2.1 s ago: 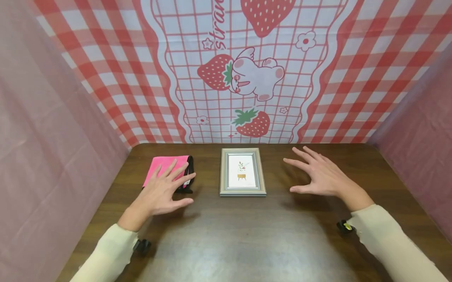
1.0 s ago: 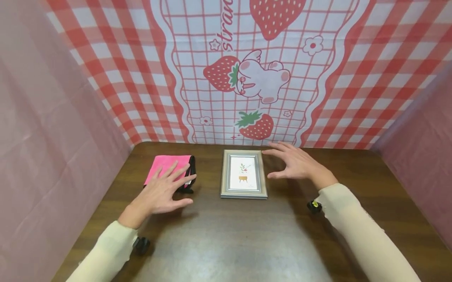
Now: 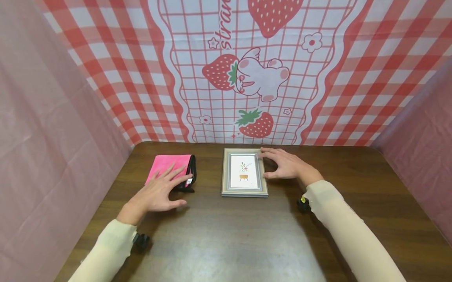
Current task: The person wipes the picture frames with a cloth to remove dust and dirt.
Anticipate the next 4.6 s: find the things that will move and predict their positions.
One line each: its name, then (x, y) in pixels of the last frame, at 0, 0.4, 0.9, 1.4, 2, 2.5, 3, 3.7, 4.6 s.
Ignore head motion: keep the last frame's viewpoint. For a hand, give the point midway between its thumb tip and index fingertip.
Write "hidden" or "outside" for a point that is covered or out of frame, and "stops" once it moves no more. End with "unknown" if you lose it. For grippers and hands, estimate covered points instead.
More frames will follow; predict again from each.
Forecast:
pink cloth with black trim: (172, 171) (172, 171) (172, 171) (172, 171) (174, 171) (175, 167) (176, 167) (178, 164) (201, 153)
left hand: (194, 188) (193, 188) (192, 183) (188, 177) (186, 178) (184, 172) (183, 170) (182, 163) (204, 152)

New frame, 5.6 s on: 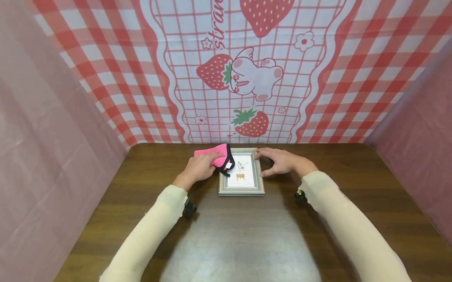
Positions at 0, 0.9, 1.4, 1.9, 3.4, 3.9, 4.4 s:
pink cloth with black trim: (217, 157) (217, 159) (217, 166) (216, 173) (216, 179) (217, 175) (217, 167)
left hand: (223, 160) (224, 163) (224, 171) (224, 179) (223, 184) (223, 179) (224, 171)

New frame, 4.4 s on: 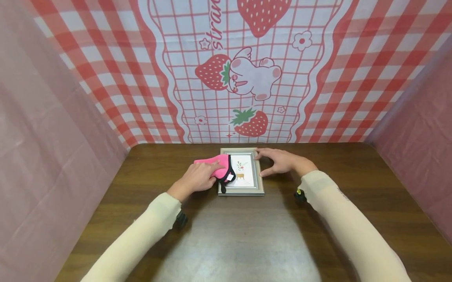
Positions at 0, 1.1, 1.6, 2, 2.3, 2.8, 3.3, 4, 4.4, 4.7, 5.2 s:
pink cloth with black trim: (217, 167) (219, 155) (220, 154) (219, 155) (219, 156) (218, 163) (216, 171) (216, 180) (216, 180) (216, 177) (218, 169)
left hand: (223, 170) (225, 159) (226, 159) (225, 160) (225, 162) (226, 168) (225, 177) (224, 187) (224, 186) (224, 184) (224, 173)

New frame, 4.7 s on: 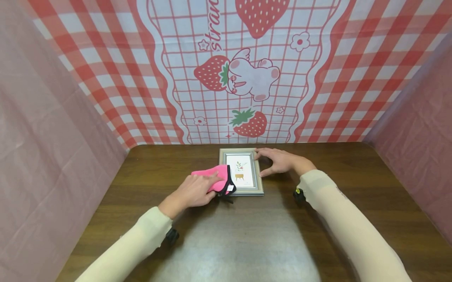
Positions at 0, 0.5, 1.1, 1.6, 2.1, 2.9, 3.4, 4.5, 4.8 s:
pink cloth with black trim: (215, 178) (218, 169) (220, 160) (220, 155) (219, 155) (206, 151) (211, 156) (216, 159) (215, 162)
left hand: (224, 184) (224, 174) (224, 165) (225, 159) (223, 158) (213, 152) (221, 153) (225, 156) (224, 160)

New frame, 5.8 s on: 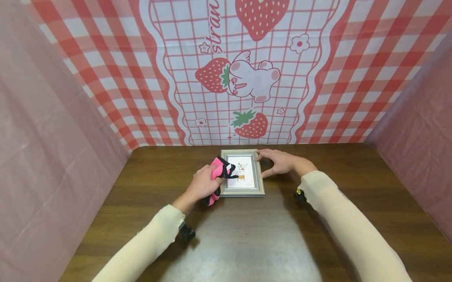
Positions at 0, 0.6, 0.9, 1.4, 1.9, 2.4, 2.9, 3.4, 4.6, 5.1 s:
pink cloth with black trim: (217, 175) (217, 176) (217, 176) (217, 172) (217, 166) (217, 161) (217, 159) (218, 161) (216, 176) (216, 178)
left hand: (225, 173) (225, 172) (226, 174) (225, 171) (225, 165) (226, 158) (227, 156) (226, 158) (224, 171) (226, 175)

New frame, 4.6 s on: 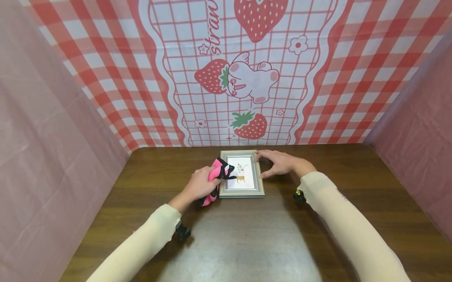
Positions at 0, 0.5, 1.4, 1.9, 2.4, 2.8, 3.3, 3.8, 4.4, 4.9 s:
pink cloth with black trim: (215, 177) (215, 179) (214, 175) (215, 167) (216, 162) (216, 162) (213, 162) (211, 166) (210, 174) (211, 181)
left hand: (224, 172) (225, 176) (225, 173) (224, 165) (225, 160) (225, 159) (224, 159) (220, 162) (218, 171) (218, 180)

